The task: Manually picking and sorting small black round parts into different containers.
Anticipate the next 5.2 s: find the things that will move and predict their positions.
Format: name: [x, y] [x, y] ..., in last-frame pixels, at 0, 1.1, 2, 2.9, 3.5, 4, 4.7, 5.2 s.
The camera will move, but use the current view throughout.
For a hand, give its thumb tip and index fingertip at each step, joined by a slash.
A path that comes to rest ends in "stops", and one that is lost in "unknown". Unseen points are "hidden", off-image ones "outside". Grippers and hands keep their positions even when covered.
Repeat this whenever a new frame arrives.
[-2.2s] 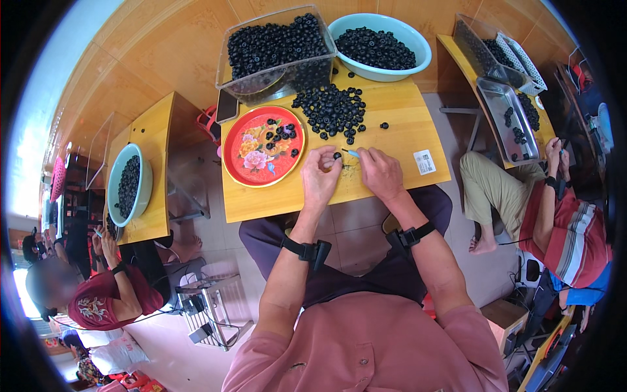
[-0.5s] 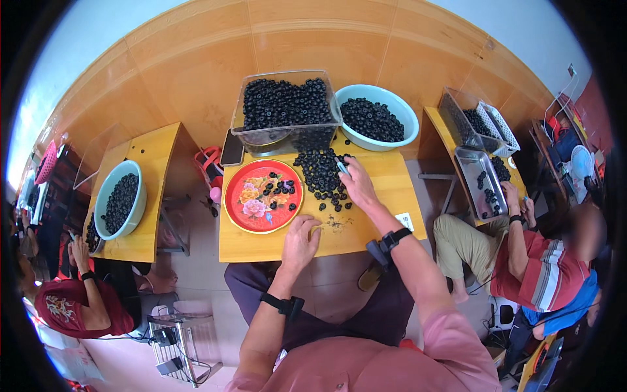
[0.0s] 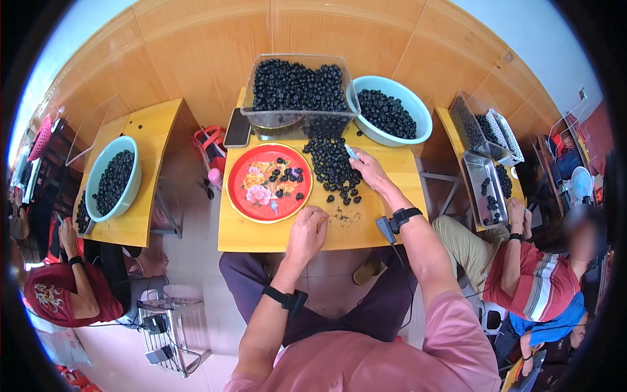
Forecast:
light blue utility knife: [352, 154] [368, 190] [362, 196] [344, 212] [344, 208] [346, 205] stops
left hand: [322, 223]/[325, 217] [326, 211]/[315, 203] [331, 207]/[328, 198] [334, 213]/[332, 199] [332, 212]/[326, 204] [329, 210]/[327, 203] [317, 203]/[315, 195] [318, 208]/[317, 200]
right hand: [349, 159]/[346, 155] [366, 192]/[360, 191] [362, 200]/[364, 200] [353, 217]/[352, 211] [354, 215]/[352, 208] stops

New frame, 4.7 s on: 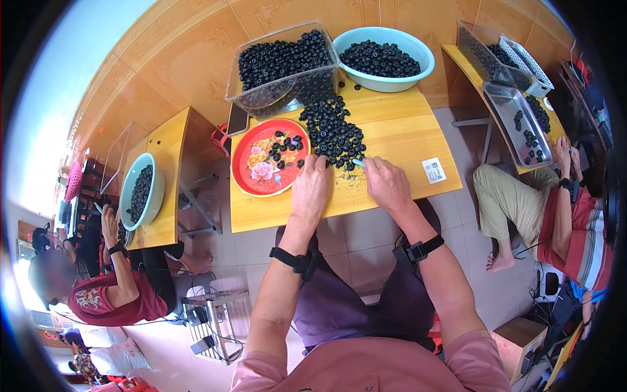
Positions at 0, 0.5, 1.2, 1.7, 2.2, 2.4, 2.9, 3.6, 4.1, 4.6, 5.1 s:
small black round part: hidden [329, 170] [338, 165] [344, 168] [345, 168] [344, 169] [339, 169] hidden hidden hidden hidden
left hand: [327, 169]/[324, 160] [331, 174]/[328, 165] [342, 170]/[336, 159] [347, 173]/[341, 159] [348, 172]/[340, 165] [347, 171]/[338, 168] [342, 173]/[335, 171] [321, 165]/[319, 159] [331, 167]/[334, 158] [338, 171]/[334, 161] [347, 172]/[340, 166]

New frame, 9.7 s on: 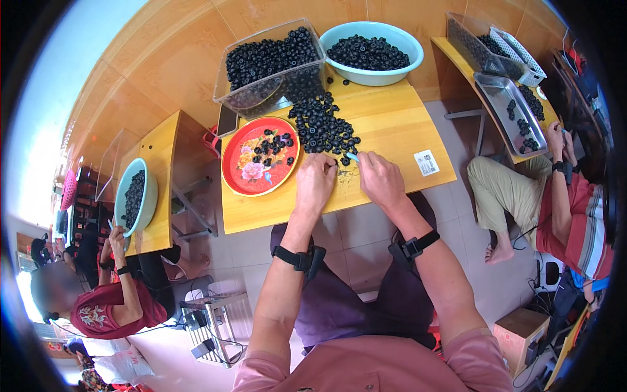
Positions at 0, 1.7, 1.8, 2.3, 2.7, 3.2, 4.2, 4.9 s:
small black round part: [330, 167] [335, 165] [335, 165] [329, 164] [328, 165] [328, 164] [336, 166] [316, 161]
left hand: [335, 168]/[331, 162] [339, 169]/[332, 158] [339, 170]/[332, 158] [332, 168]/[326, 157] [334, 168]/[327, 162] [334, 168]/[328, 160] [339, 170]/[331, 160] [315, 164]/[309, 157]

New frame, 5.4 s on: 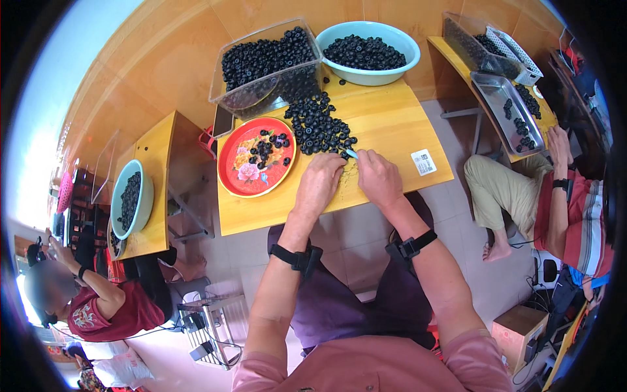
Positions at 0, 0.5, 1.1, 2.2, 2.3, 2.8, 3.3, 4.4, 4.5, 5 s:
light blue utility knife: [352, 154] [352, 155] [349, 161] [348, 161] [348, 161] [349, 158] [355, 153] [326, 100] [331, 104] [353, 129]
small black round part: [344, 157] [340, 165] [331, 164] [331, 164] [330, 165] [328, 164] hidden hidden hidden hidden
left hand: [339, 169]/[342, 162] [343, 169]/[341, 161] [333, 168]/[329, 159] [334, 169]/[326, 160] [333, 169]/[325, 160] [332, 168]/[329, 162] [289, 161]/[285, 153] [325, 167]/[324, 163] [325, 166]/[325, 162] [332, 166]/[329, 160]
right hand: [363, 163]/[363, 161] [362, 163]/[363, 162] [361, 167]/[361, 166] [360, 168]/[358, 163] [361, 167]/[360, 163] [362, 165]/[362, 162] [365, 160]/[366, 160] [325, 107]/[326, 105] [330, 110]/[327, 105] [343, 125]/[339, 125]

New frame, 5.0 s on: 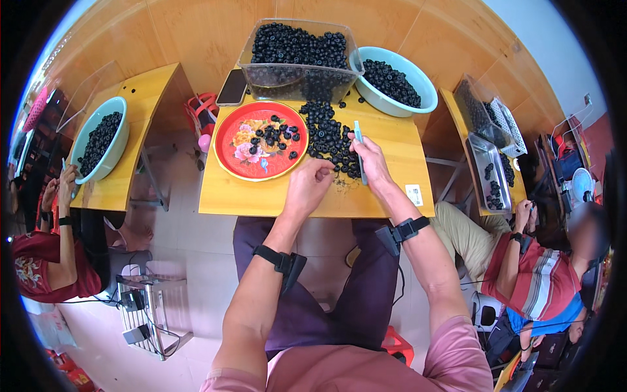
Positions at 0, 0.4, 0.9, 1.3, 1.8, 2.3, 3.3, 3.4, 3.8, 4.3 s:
light blue utility knife: [360, 146] [362, 149] [373, 155] [358, 167] [358, 168] [348, 174] [346, 175] [345, 174] [345, 173] [350, 169]
small black round part: hidden hidden [338, 178] [329, 172] [325, 169] [324, 170] [334, 168] stops
left hand: [331, 174]/[330, 167] [336, 184]/[333, 171] [337, 185]/[336, 175] [332, 177]/[327, 168] [326, 172]/[323, 162] [325, 177]/[325, 165] [334, 173]/[333, 159] stops
right hand: [353, 140]/[346, 138] [358, 138]/[349, 136] [371, 160]/[375, 164] [361, 170]/[367, 171] [358, 173]/[364, 173] [352, 177]/[356, 176] [353, 179]/[356, 177] [353, 179]/[355, 176] [353, 179]/[355, 175] [357, 176]/[359, 173]

